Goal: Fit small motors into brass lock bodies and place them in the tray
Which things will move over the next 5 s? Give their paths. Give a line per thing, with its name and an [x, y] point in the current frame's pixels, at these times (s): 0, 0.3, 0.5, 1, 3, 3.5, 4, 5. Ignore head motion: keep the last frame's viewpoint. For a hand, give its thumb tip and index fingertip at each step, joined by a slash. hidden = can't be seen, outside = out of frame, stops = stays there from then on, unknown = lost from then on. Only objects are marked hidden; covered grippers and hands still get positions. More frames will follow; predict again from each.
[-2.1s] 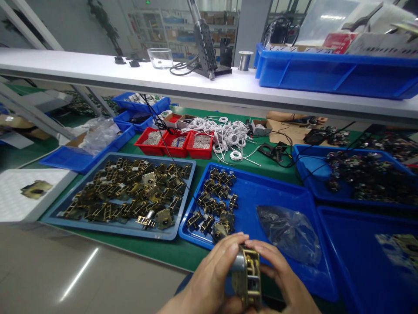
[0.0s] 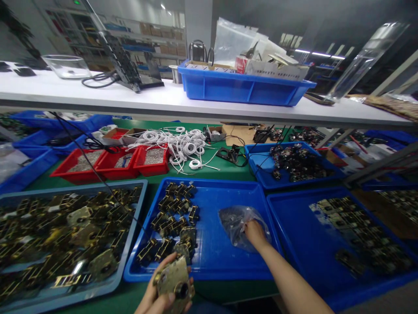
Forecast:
brass lock body with motor: hidden [180, 273] [193, 265] [190, 279] hidden hidden hidden hidden
brass lock body with motor: [349, 262] [349, 262] [349, 262] [349, 262] [347, 240] [306, 236] [211, 229] [154, 293]
right hand: [239, 224]/[241, 224] [249, 227]/[249, 233] [233, 263]/[236, 278] [207, 282]/[206, 296] [342, 242]/[348, 241] unknown

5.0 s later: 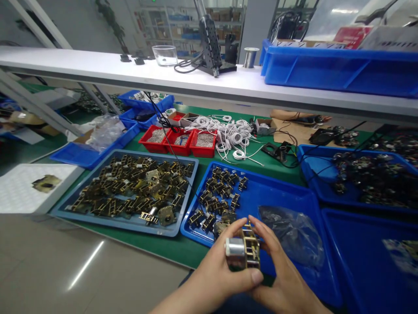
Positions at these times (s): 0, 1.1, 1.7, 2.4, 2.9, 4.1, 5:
brass lock body with motor: [246, 249] [251, 259] [249, 262] [246, 258] [242, 259] [240, 266] [236, 238]
left hand: [259, 282]/[244, 222] [255, 291]/[242, 227] [263, 310]/[245, 231] [259, 296]/[248, 238] outside/[244, 233] [253, 303]/[237, 245] [239, 254]/[217, 220]
right hand: [247, 280]/[253, 227] [265, 259]/[248, 232] [258, 250]/[244, 234] [252, 239]/[233, 249] [251, 247]/[238, 243] [248, 290]/[247, 262] [276, 249]/[274, 236]

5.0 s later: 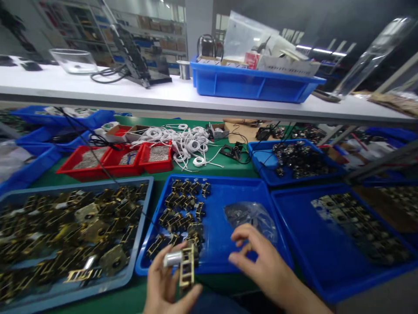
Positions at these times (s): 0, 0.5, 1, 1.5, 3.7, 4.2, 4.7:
brass lock body with motor: [185, 265] [194, 262] [202, 260] [206, 259] [341, 202] hidden hidden
brass lock body with motor: hidden hidden hidden hidden hidden [322, 196] [246, 218]

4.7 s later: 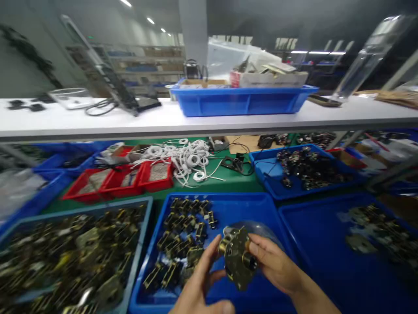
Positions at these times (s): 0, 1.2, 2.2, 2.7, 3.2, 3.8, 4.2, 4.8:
brass lock body with motor: [238, 256] outside outside outside outside outside outside outside
left hand: outside/[213, 244] outside/[186, 286] outside/[197, 291] outside/[197, 292] outside/[197, 296] outside/[188, 294] outside/[156, 309] outside/[185, 288]
right hand: [250, 244]/[234, 244] outside/[188, 302] [203, 301]/outside [205, 297]/outside outside/[194, 299] outside/[200, 296] outside outside

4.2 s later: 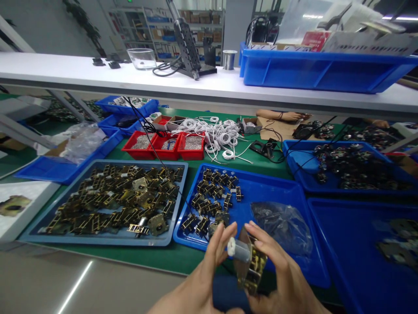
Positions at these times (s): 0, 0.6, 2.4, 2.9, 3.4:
brass lock body with motor: [249, 262] [235, 250] hidden [245, 239] [244, 248]
left hand: outside/[224, 226] [249, 280]/[232, 225] unknown
right hand: [246, 280]/[253, 246] [258, 270]/[245, 257] [275, 216]/[275, 215] [265, 259]/[262, 262] [264, 259]/[260, 263]

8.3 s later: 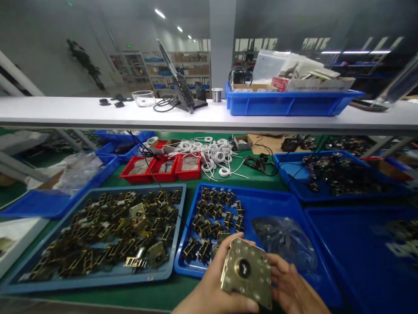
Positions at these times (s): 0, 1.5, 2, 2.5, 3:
brass lock body with motor: [247, 272] [253, 293] [252, 287] [251, 294] [249, 289]
left hand: outside/[241, 237] outside/[238, 245] outside/[237, 244] outside/[247, 251] outside/[228, 238]
right hand: [283, 262]/[258, 263] [271, 292]/[255, 274] outside/[252, 246] outside/[261, 279] [260, 312]/[268, 285]

